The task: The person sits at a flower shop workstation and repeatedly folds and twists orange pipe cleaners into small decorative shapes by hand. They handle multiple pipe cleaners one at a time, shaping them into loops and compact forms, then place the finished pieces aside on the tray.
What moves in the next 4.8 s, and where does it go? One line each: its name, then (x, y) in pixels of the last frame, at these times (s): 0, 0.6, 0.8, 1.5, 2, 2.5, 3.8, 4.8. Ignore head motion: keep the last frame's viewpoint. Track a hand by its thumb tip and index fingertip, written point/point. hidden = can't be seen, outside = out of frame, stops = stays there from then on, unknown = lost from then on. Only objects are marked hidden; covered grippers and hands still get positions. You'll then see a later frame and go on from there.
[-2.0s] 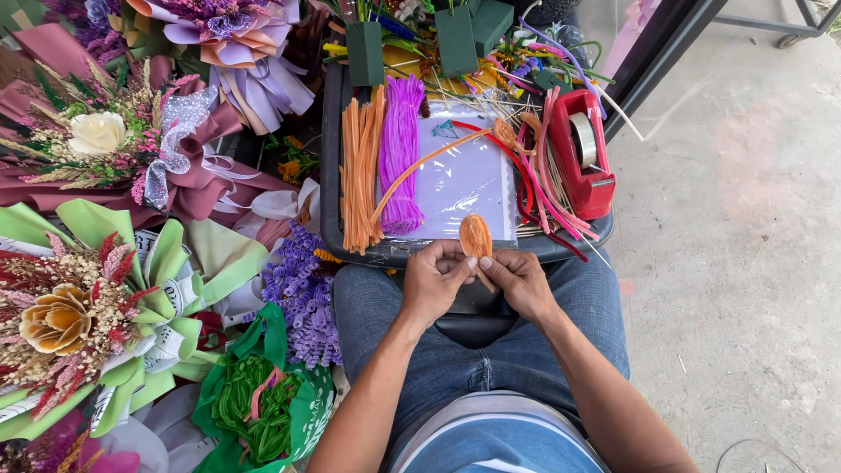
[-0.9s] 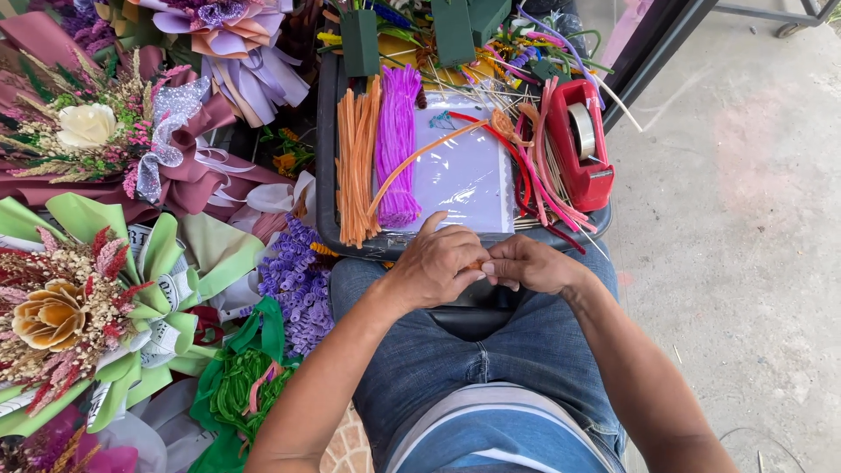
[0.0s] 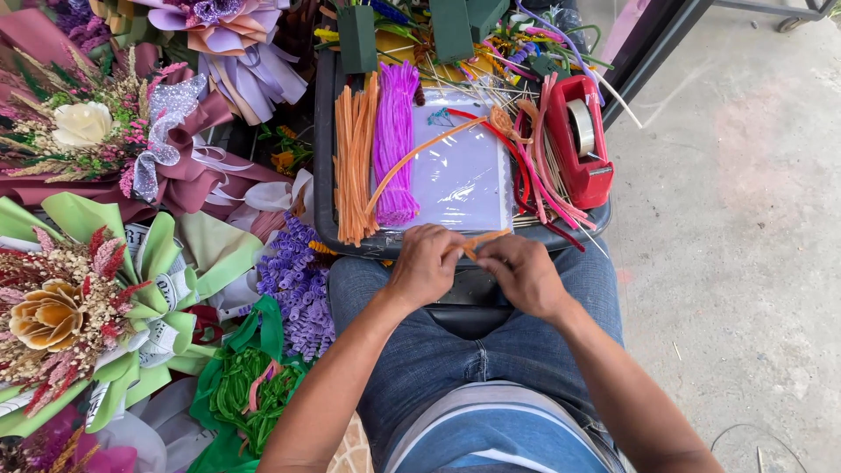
orange pipe cleaner petal: (470, 244) (462, 235) (451, 249) (457, 244) (460, 239) (471, 210) (483, 249) (473, 240)
left hand: (461, 251)/(466, 245) (459, 240)/(460, 232) (470, 248)/(473, 240) (470, 245)/(474, 235) (475, 246)/(482, 238) (483, 224)/(460, 173) (478, 245)/(484, 250) (473, 230)/(471, 227)
right hand: (476, 262)/(476, 257) (463, 247)/(467, 245) (465, 245)/(474, 240) (475, 248)/(477, 237) (481, 242)/(481, 240) (492, 235)/(488, 248) (493, 231)/(495, 238) (469, 257)/(475, 258)

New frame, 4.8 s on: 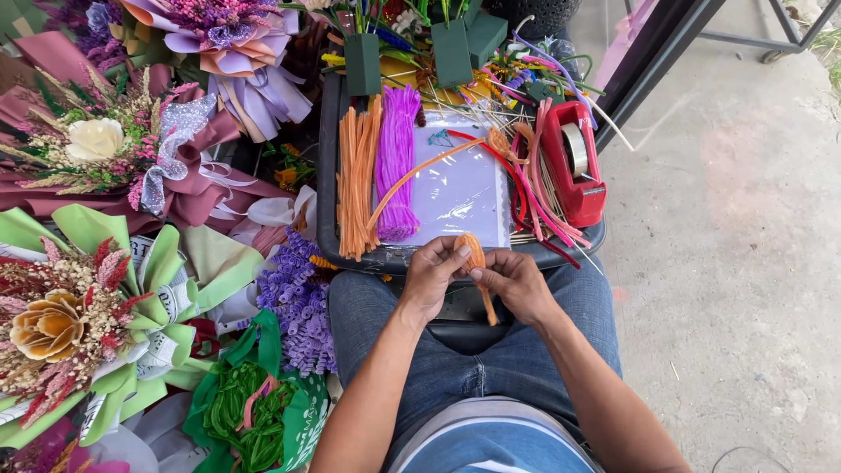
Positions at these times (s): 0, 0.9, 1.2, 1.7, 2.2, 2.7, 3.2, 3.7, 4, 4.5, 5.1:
left hand: (472, 246)/(470, 244) (476, 252)/(469, 248) (470, 245)/(474, 241) (478, 258)/(477, 244) (476, 249)/(478, 249) (470, 239)/(472, 257) (479, 246)/(477, 262) (479, 242)/(476, 257) (481, 249)/(476, 262) (479, 256)/(470, 264) (477, 260)/(461, 277)

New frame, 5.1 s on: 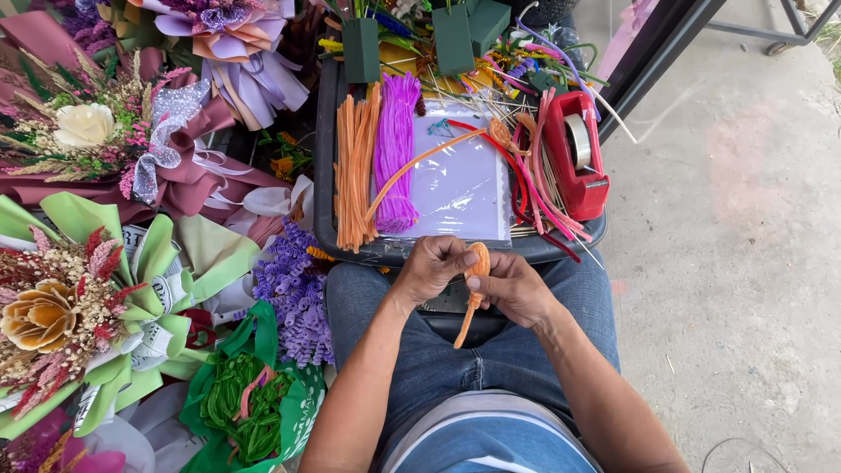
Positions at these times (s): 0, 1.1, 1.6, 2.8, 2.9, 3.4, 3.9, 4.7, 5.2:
left hand: (478, 253)/(461, 270) (470, 262)/(469, 262) (473, 246)/(469, 255) (488, 245)/(484, 258) (493, 246)/(491, 260) (474, 243)/(475, 249) (477, 244)/(473, 260) (468, 244)/(488, 252) (477, 233)/(492, 238)
right hand: (466, 282)/(468, 278) (470, 280)/(471, 274) (479, 255)/(473, 264) (465, 275)/(466, 273) (472, 266)/(469, 275) (469, 257)/(465, 279) stops

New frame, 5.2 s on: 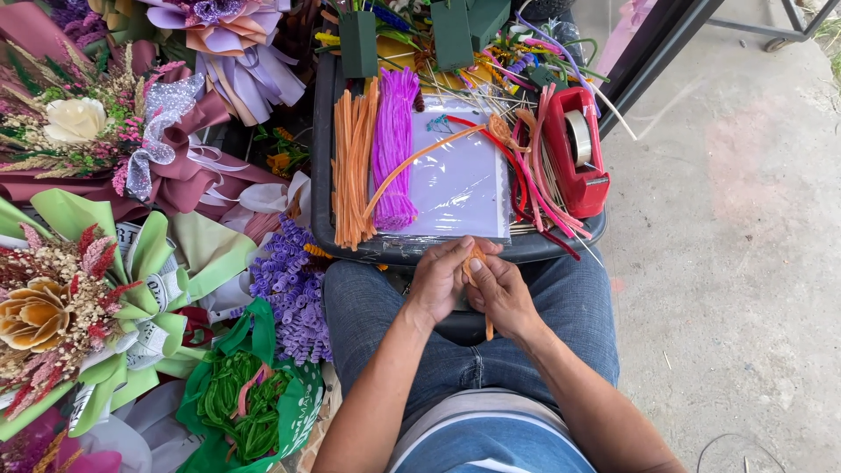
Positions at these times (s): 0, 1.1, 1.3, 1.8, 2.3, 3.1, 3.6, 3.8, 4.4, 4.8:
orange pipe cleaner petal: (473, 264) (475, 261) (467, 257) (465, 262) (467, 270) (469, 265) (465, 253) (469, 248) (468, 244) (472, 251)
left hand: (478, 231)/(493, 236) (476, 238)/(482, 238) (456, 228)/(467, 233) (473, 228)/(465, 255) (476, 240)/(470, 263) (480, 234)/(469, 262) (462, 222)/(460, 244) (444, 211)/(465, 226) (471, 238)/(476, 252) (474, 224)/(474, 245)
right hand: (472, 257)/(465, 283) (477, 254)/(469, 277) (463, 264)/(462, 286) (456, 290)/(455, 302) (480, 261)/(476, 264) (472, 264)/(472, 269) (466, 280)/(468, 283) stops

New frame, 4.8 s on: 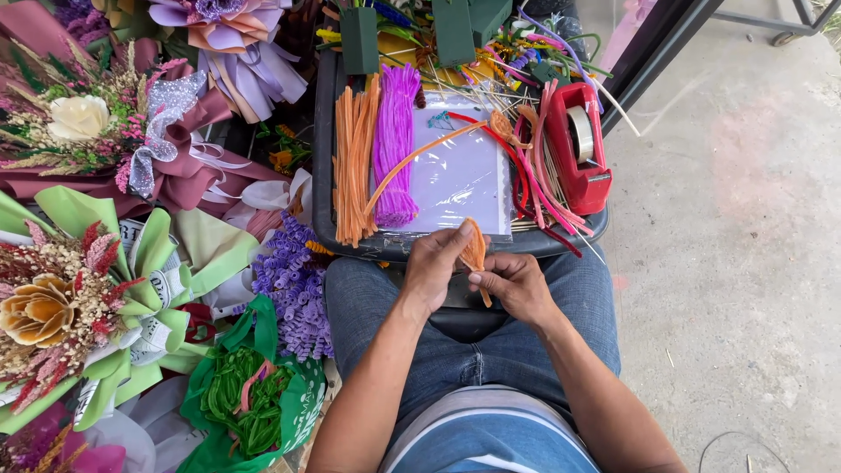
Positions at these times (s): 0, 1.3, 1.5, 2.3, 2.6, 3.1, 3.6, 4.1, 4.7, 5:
orange pipe cleaner petal: (472, 248) (474, 254) (465, 250) (469, 250) (466, 252) (496, 184) (511, 118) stops
long orange pipe cleaners: (411, 154) (411, 154) (411, 154) (411, 154) (411, 154) (411, 154) (411, 154) (404, 158) (352, 160) (353, 138)
left hand: (474, 221)/(474, 242) (481, 224)/(474, 240) (469, 220)/(464, 234) (458, 218)/(478, 222) (458, 223)/(473, 226) (429, 229)/(450, 221) (457, 280)/(464, 276) (404, 169)/(400, 160) (357, 162)/(348, 166) (362, 149)/(360, 160)
right hand: (468, 276)/(472, 281) (461, 280)/(466, 286) (474, 275)/(471, 269) (474, 274)/(469, 273) (471, 274)/(466, 276) (502, 205)/(507, 202) (517, 165)/(530, 156) (478, 276)/(474, 268) stops

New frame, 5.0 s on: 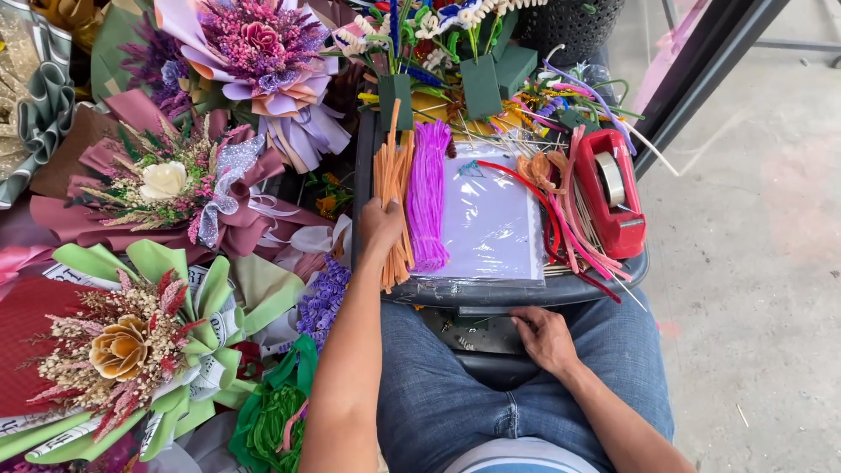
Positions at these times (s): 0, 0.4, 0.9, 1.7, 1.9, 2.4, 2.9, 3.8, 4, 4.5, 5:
long orange pipe cleaners: (388, 191) (391, 192) (384, 183) (486, 286) (506, 307) (487, 351) (481, 338) (471, 353) (473, 310) (484, 294) (494, 289)
left hand: (396, 200)/(394, 210) (401, 198)/(397, 212) (386, 189)/(393, 200) (478, 295)/(485, 305) (497, 337)/(501, 350) (498, 289)/(502, 280) (486, 269)/(497, 281) (516, 286)/(525, 288) (513, 279)/(526, 276) (482, 293)/(491, 289) (486, 290)/(494, 296)
right hand: (514, 319)/(509, 311) (515, 318)/(509, 310) (513, 317)/(509, 312) (530, 276)/(513, 258) (534, 251)/(513, 245) (491, 295)/(485, 325) (497, 304)/(491, 305) (525, 278)/(525, 260) (542, 252)/(540, 245) (581, 237)/(599, 207) (501, 292)/(506, 290)

